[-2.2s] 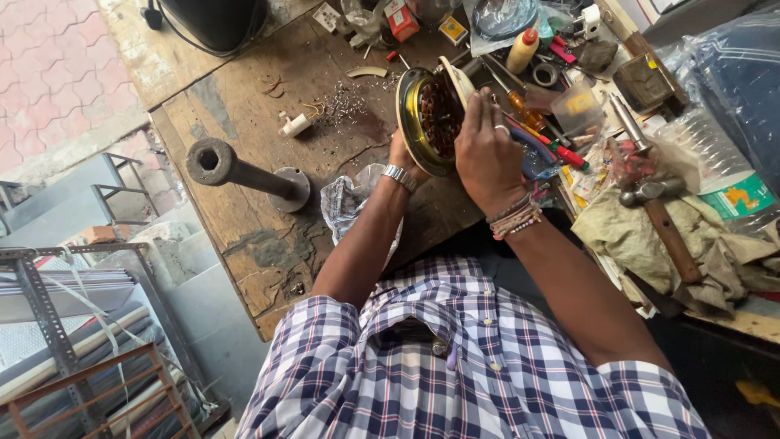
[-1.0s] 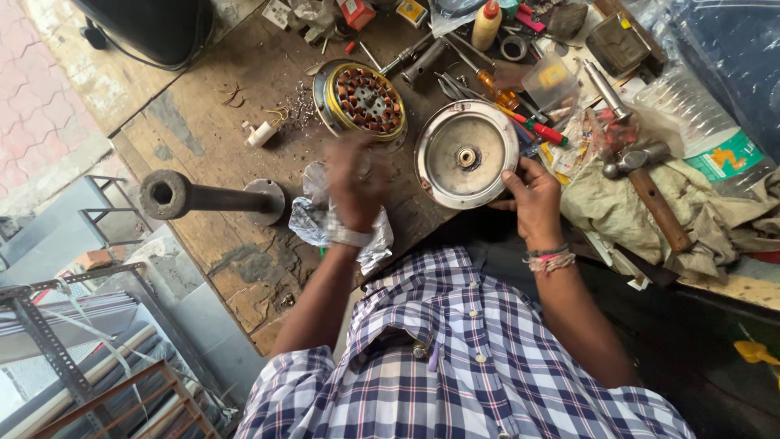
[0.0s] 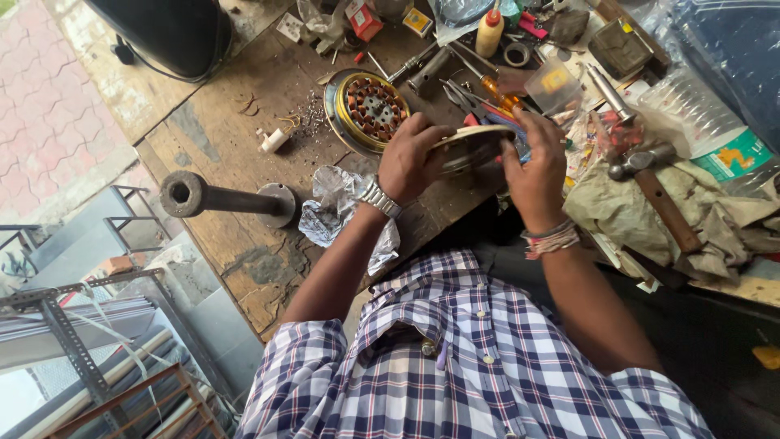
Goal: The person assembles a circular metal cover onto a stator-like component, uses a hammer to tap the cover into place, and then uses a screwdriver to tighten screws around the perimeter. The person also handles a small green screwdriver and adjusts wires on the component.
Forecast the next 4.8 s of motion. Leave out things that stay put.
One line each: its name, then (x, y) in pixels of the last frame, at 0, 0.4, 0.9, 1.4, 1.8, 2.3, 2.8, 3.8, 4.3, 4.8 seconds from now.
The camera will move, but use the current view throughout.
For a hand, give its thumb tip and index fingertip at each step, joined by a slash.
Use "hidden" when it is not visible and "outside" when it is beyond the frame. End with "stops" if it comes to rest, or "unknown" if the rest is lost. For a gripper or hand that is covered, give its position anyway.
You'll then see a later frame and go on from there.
round cream metal motor cover: (470, 144) (454, 132) (457, 134) (447, 177) (464, 184) (476, 183) stops
red and green handled screwdriver: (539, 132) (539, 132) (539, 132) (536, 130) (548, 98) (559, 91) (482, 103) stops
orange handled screwdriver: (497, 91) (497, 91) (497, 91) (497, 91) (497, 91) (497, 91) (505, 92) (525, 105) (504, 130) (494, 131)
left hand: (445, 151)/(450, 131) (437, 152)/(435, 130) (448, 158)/(444, 134) (417, 163)/(418, 148) (422, 171)/(426, 162) (438, 162)/(440, 153) (442, 165)/(444, 157) stops
right hand: (506, 143)/(511, 119) (451, 137)/(458, 134) (451, 137)/(459, 135) (548, 148)/(550, 129) (554, 111)/(567, 98) (561, 97)/(593, 90) (526, 106)/(533, 100) (532, 104)/(549, 70) (502, 137)/(516, 97) (493, 139)/(505, 99)

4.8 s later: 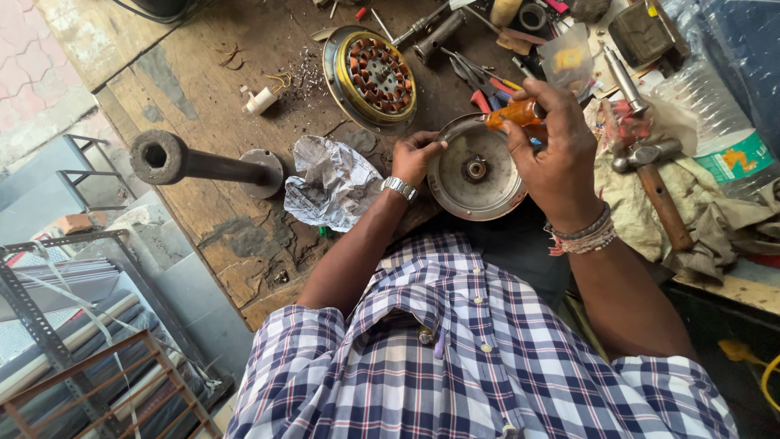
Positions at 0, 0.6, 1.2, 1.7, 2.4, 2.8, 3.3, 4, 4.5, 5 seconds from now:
round cream metal motor cover: (477, 167) (477, 167) (476, 167) (477, 168) (473, 172) (471, 171) (462, 176) stops
orange handled screwdriver: (509, 116) (509, 114) (509, 117) (502, 114) (484, 115) (517, 126) (504, 158) (509, 168) (505, 149) (507, 155)
left hand: (443, 145)/(441, 138) (442, 144)/(442, 138) (442, 144)/(441, 136) (442, 144)/(442, 138) (439, 143)/(440, 135) (428, 140)/(438, 136) stops
right hand: (507, 125)/(527, 81) (501, 119)/(525, 80) (488, 116)/(514, 99) (489, 110)/(516, 94) (465, 128)/(498, 96) (506, 120)/(539, 107) (492, 173)/(505, 137) (491, 187)/(489, 129) (508, 145)/(523, 106) (500, 164)/(499, 137)

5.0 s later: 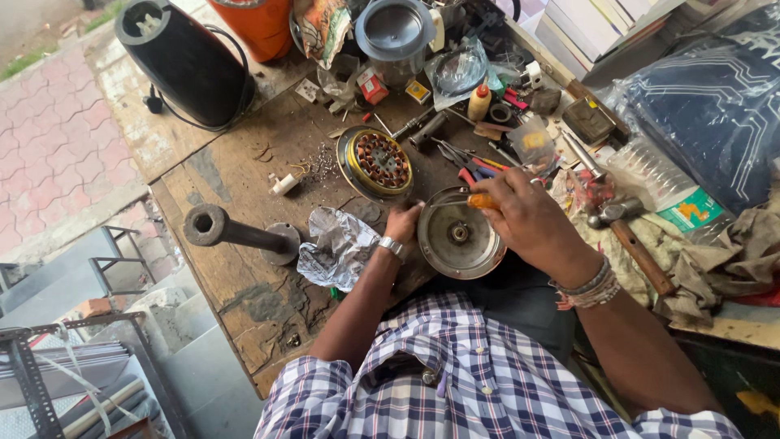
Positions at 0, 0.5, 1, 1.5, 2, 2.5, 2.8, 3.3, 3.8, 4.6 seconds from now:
round cream metal motor cover: (461, 233) (460, 232) (465, 226) (477, 152) (471, 157) (474, 153) (484, 145) (488, 142) (482, 179) (471, 189)
orange handled screwdriver: (481, 201) (537, 162) (534, 178) (537, 184) (540, 192) stops
left hand: (422, 204)/(425, 202) (424, 215)/(421, 209) (422, 212)/(422, 210) (414, 177)/(410, 168) (421, 183)/(419, 172) (422, 179)/(423, 169) (441, 186)/(415, 161) (441, 174)/(445, 156) (429, 170)/(433, 165) (456, 206)/(463, 189)
right hand: (481, 212)/(477, 190) (550, 172)/(554, 166) (511, 237)/(518, 203) (508, 176)/(498, 168) (513, 178)/(494, 173) (525, 177)/(509, 173) (512, 174)/(506, 170) (461, 211)/(451, 186) (509, 195)/(521, 172) (469, 199)/(467, 202)

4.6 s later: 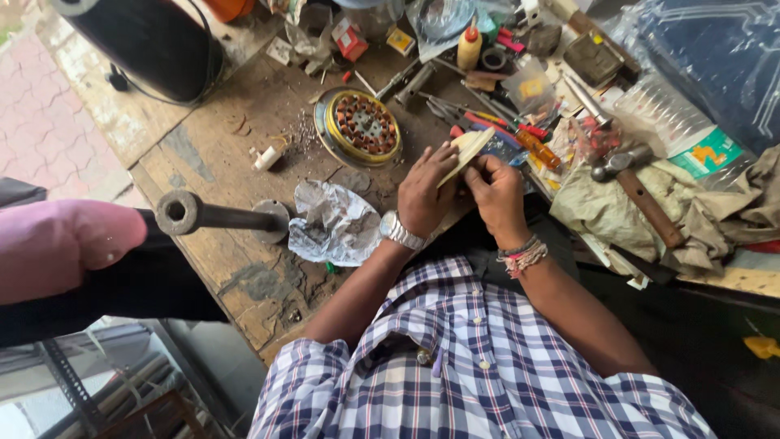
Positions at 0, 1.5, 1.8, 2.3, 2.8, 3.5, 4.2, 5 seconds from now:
round cream metal motor cover: (464, 155) (433, 141) (433, 140) (434, 141) (439, 141) (429, 151) (439, 140) (442, 139)
orange handled screwdriver: (537, 149) (521, 192) (518, 195) (513, 196) (513, 202) (529, 202) (519, 208) (521, 202)
left hand: (449, 176)/(455, 157) (414, 122)/(414, 107) (415, 121)/(414, 108) (414, 124)/(415, 109) (420, 129)/(427, 110) (410, 134)/(407, 117) (422, 136)/(421, 115) (425, 136)/(427, 114)
right hand: (464, 166)/(462, 170) (511, 198)/(522, 177) (506, 200)/(516, 177) (502, 200)/(512, 179) (508, 202)/(518, 183) (520, 210)/(525, 192) (512, 218)/(515, 197) (525, 209)/(517, 198)

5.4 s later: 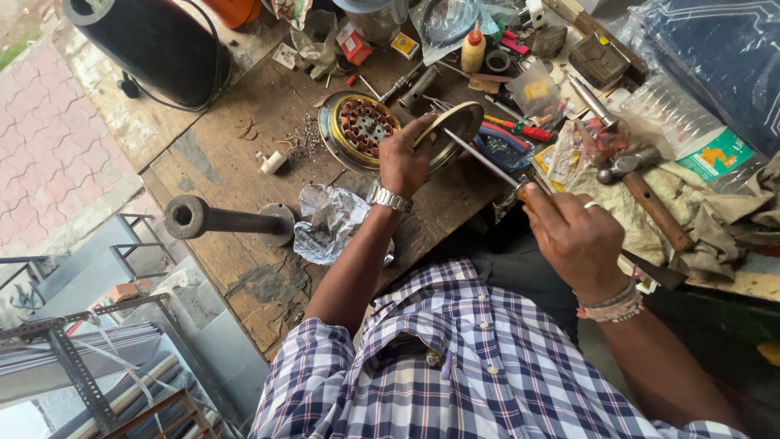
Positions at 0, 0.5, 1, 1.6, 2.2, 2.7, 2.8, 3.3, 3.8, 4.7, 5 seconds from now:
round cream metal motor cover: (448, 135) (453, 136) (452, 138) (443, 140) (449, 146) (454, 131) (456, 129) (467, 131) (460, 125) (464, 136) (459, 154)
orange handled screwdriver: (526, 194) (530, 210) (523, 216) (508, 228) (567, 168) (553, 154) (553, 154) (553, 154) (552, 142) (592, 125) (592, 125)
left hand: (430, 135)/(433, 117) (438, 136)/(443, 116) (435, 144)/(440, 120) (430, 147)/(428, 122) (402, 129)/(404, 115) (398, 134)/(398, 127) (401, 135)/(398, 125) (415, 142)/(413, 130) (408, 144)/(404, 133) (386, 130)/(422, 122) (406, 133)/(420, 124)
right hand: (532, 213)/(544, 188) (525, 219)/(542, 204) (523, 213)/(528, 207) (514, 209)/(497, 223) (557, 174)/(570, 156) (534, 143)/(506, 146) (499, 160)/(488, 146) (507, 161)/(504, 143) (550, 147)/(546, 132) (508, 161)/(503, 132) (511, 167)/(478, 148)

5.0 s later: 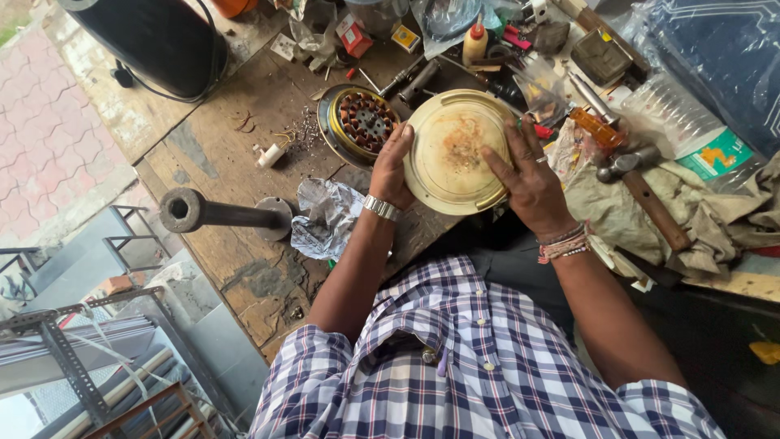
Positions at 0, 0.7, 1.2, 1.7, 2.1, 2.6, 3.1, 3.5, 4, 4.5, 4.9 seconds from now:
round cream metal motor cover: (462, 151) (464, 163) (511, 168) (533, 157) (528, 161) (488, 147) (475, 157) (494, 150) (500, 143) (495, 153) (490, 159)
motor housing with copper-wound stator: (358, 123) (358, 123) (358, 123) (369, 119) (366, 141) (419, 149) (451, 160) (468, 151) (472, 144) (468, 152) (465, 156)
left hand: (408, 130)/(422, 120) (443, 162)/(440, 140) (342, 168)/(358, 174) (346, 109)/(365, 95) (353, 131)/(372, 117) (389, 140)/(418, 128) (423, 145)/(438, 123) (437, 138)/(440, 117) (441, 133)/(441, 113) (438, 140)/(442, 113) (434, 136)/(447, 109)
right hand: (515, 165)/(482, 146) (484, 180)/(510, 137) (547, 147)/(501, 124) (560, 132)/(511, 113) (564, 125)/(513, 107) (527, 119)/(481, 108) (496, 133)/(466, 112) (515, 123)/(467, 115) (519, 110)/(475, 104) (509, 117)/(466, 112) (506, 115)/(462, 111)

